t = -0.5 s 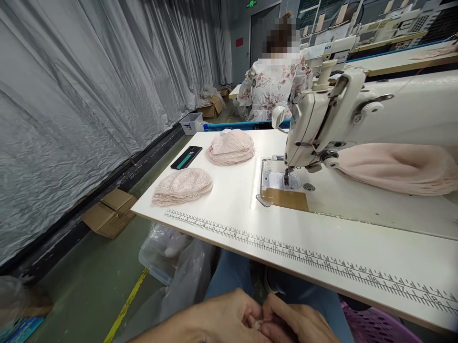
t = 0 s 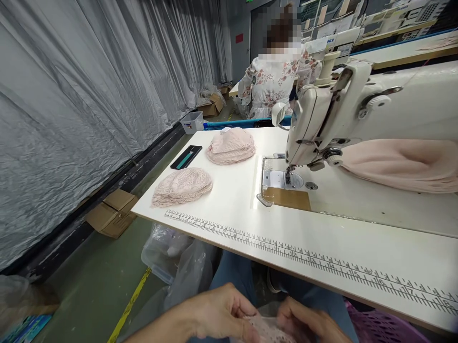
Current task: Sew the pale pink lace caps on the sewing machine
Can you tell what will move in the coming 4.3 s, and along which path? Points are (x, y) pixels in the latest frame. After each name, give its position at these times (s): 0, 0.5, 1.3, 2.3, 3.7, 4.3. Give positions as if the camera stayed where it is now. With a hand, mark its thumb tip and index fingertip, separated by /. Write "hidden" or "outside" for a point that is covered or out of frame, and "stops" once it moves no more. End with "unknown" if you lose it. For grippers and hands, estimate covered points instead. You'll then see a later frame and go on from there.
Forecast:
bunch of pale pink lace caps: (268, 331) (267, 342) (251, 342) outside outside outside
left hand: outside outside outside/(253, 341) outside outside outside

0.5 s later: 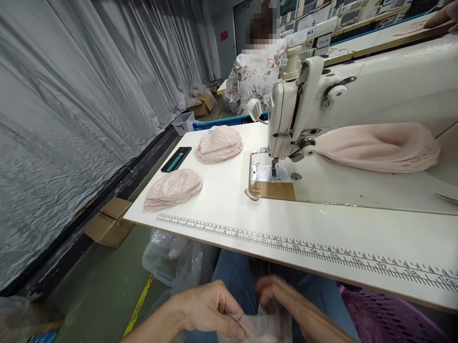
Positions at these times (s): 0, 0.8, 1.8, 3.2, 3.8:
bunch of pale pink lace caps: (258, 330) (243, 331) outside (257, 338) (253, 342)
left hand: (249, 342)/(256, 337) outside/(246, 330) outside outside outside
right hand: outside/(254, 305) outside outside outside outside

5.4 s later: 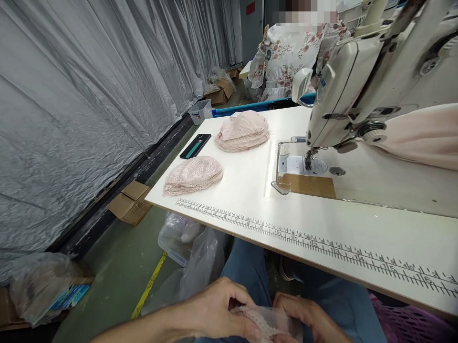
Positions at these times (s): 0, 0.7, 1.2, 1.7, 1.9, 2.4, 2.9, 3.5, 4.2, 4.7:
bunch of pale pink lace caps: (266, 326) (266, 322) (268, 331) (265, 333) (271, 335) (264, 338) (266, 339) (270, 341) (273, 335) (263, 336)
left hand: outside/(261, 329) (267, 333)/(267, 330) (262, 333)/(260, 333) outside outside outside/(264, 341) (263, 334)/outside outside/(268, 341) outside/(264, 342) outside

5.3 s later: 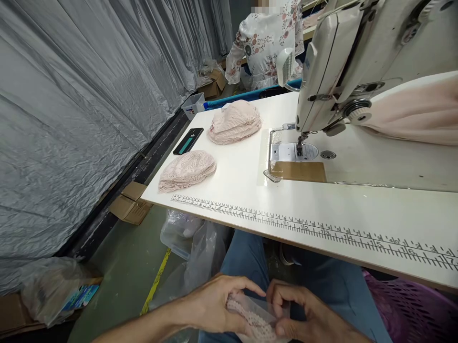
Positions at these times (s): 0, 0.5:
bunch of pale pink lace caps: (256, 319) (257, 308)
left hand: outside/(263, 296) (257, 321)/(250, 309)
right hand: (270, 323)/(284, 325) (280, 292)/(288, 308)

